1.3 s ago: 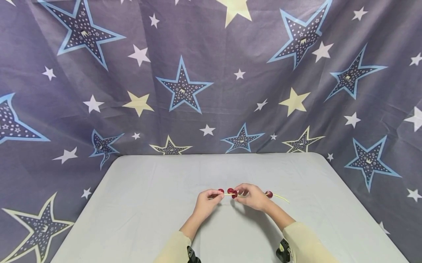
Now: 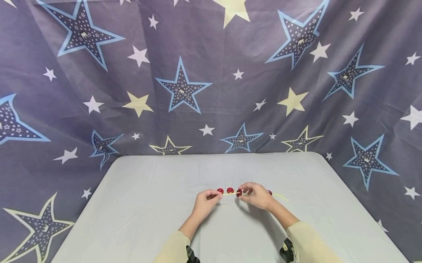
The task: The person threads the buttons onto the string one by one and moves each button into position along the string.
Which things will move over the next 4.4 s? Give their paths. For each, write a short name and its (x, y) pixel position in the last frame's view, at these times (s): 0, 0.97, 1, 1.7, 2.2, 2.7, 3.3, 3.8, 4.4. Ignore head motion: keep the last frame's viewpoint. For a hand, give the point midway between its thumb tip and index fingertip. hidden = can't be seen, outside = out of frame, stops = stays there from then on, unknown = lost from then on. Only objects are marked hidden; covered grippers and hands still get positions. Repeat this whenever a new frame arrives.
dark red round button: (239, 193) (244, 191) (244, 191) (246, 191) (249, 191) (252, 192) (255, 192) stops
right hand: (234, 193) (240, 191) (240, 192) (242, 192) (244, 192) (247, 192) (250, 193) stops

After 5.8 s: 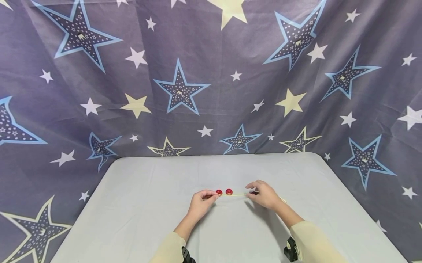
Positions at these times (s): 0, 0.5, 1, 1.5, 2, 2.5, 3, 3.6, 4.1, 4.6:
pale yellow string: (245, 194) (237, 196) (237, 196) (234, 196) (227, 196) stops
right hand: (242, 190) (234, 192) (227, 195) (223, 196) (221, 197) (220, 197) (220, 198) (222, 197) (223, 196) (225, 194)

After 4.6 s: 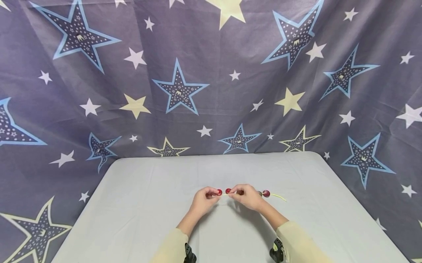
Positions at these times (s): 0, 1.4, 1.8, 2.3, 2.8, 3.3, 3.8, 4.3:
left hand: (215, 194) (207, 193) (206, 194) (206, 192) (208, 192) (210, 191) stops

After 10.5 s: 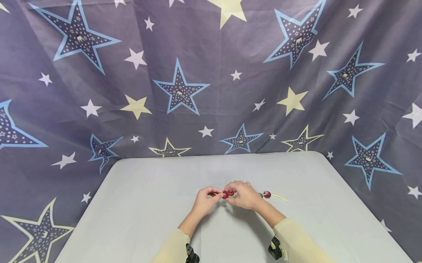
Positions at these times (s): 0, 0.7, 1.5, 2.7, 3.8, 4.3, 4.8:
pale yellow string: (223, 194) (226, 194) (230, 195) (235, 194) (238, 194) stops
dark red round button: (225, 194) (228, 196) (232, 196) (239, 195) (244, 195) stops
right hand: (221, 196) (224, 197) (228, 197) (235, 195) (240, 196) (244, 196) (244, 196)

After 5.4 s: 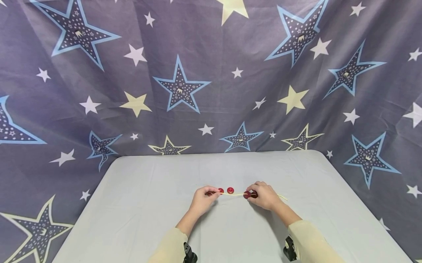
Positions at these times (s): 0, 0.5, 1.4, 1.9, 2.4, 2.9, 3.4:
pale yellow string: (241, 194) (241, 194) (234, 193) (231, 193) (227, 192) stops
right hand: (243, 194) (243, 194) (233, 191) (229, 189) (224, 191) (221, 192) (221, 193)

